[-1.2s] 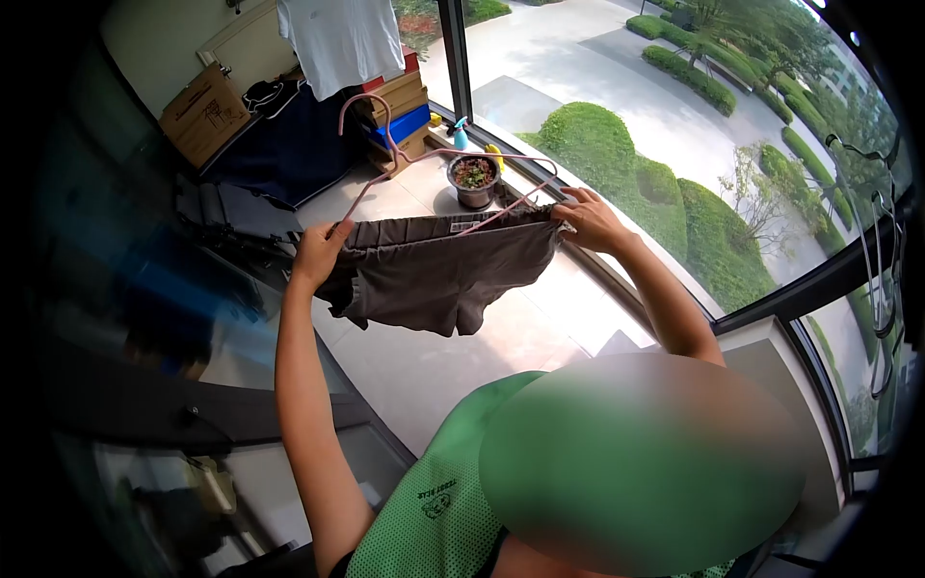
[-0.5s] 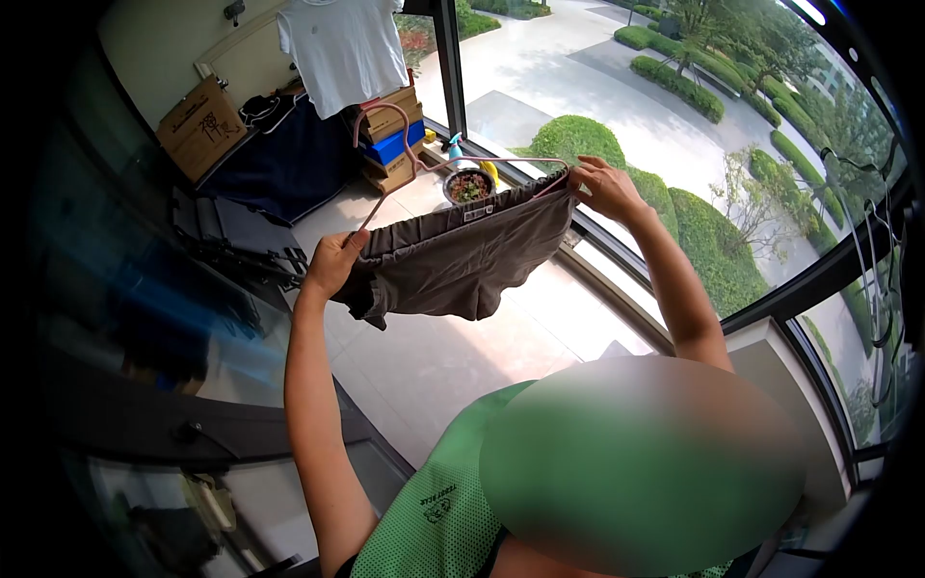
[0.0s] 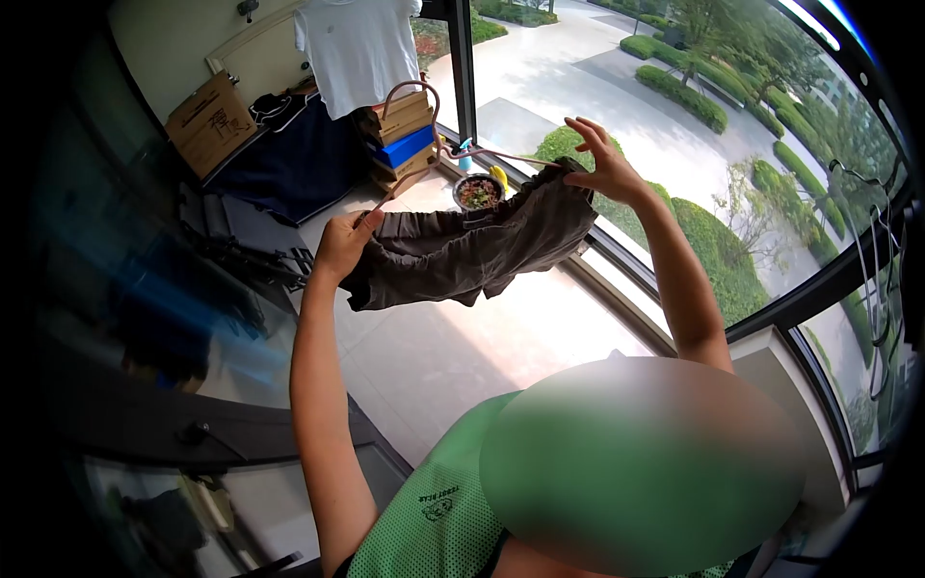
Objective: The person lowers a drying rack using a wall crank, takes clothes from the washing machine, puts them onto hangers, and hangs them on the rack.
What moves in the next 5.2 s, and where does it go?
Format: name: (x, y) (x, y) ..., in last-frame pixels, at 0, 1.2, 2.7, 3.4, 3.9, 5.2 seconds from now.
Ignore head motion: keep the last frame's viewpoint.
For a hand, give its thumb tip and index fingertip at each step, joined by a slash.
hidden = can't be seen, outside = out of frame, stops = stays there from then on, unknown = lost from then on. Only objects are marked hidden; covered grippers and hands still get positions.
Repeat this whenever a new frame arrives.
dark brown shorts: (465, 250) (420, 110) (368, 27) (361, 24) (361, 25) (350, 22)
pink wire hanger: (445, 155) (399, 48) outside outside stops
left hand: (383, 211)/(365, 234) (348, 92)/(342, 99) (317, 20)/(303, 19) (306, 20)/(291, 16) (303, 24)/(288, 21) (297, 18)/(285, 14)
right hand: (566, 170)/(567, 151) (487, 55)/(488, 46) outside/(436, 0) outside stops

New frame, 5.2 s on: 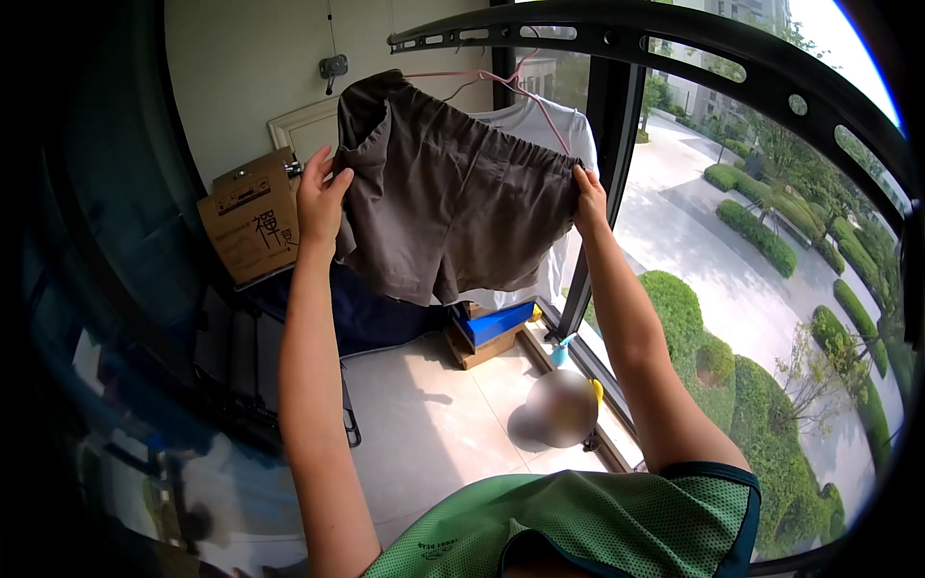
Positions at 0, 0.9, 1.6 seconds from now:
dark brown shorts: (452, 195) (476, 214) (489, 210)
pink wire hanger: (506, 82) (487, 91) (489, 87)
left hand: (348, 169)/(330, 146) (363, 221)/(361, 215) (376, 189)/(366, 163)
right hand: (577, 167)/(571, 168) (590, 154)/(588, 159) (593, 142)/(591, 143)

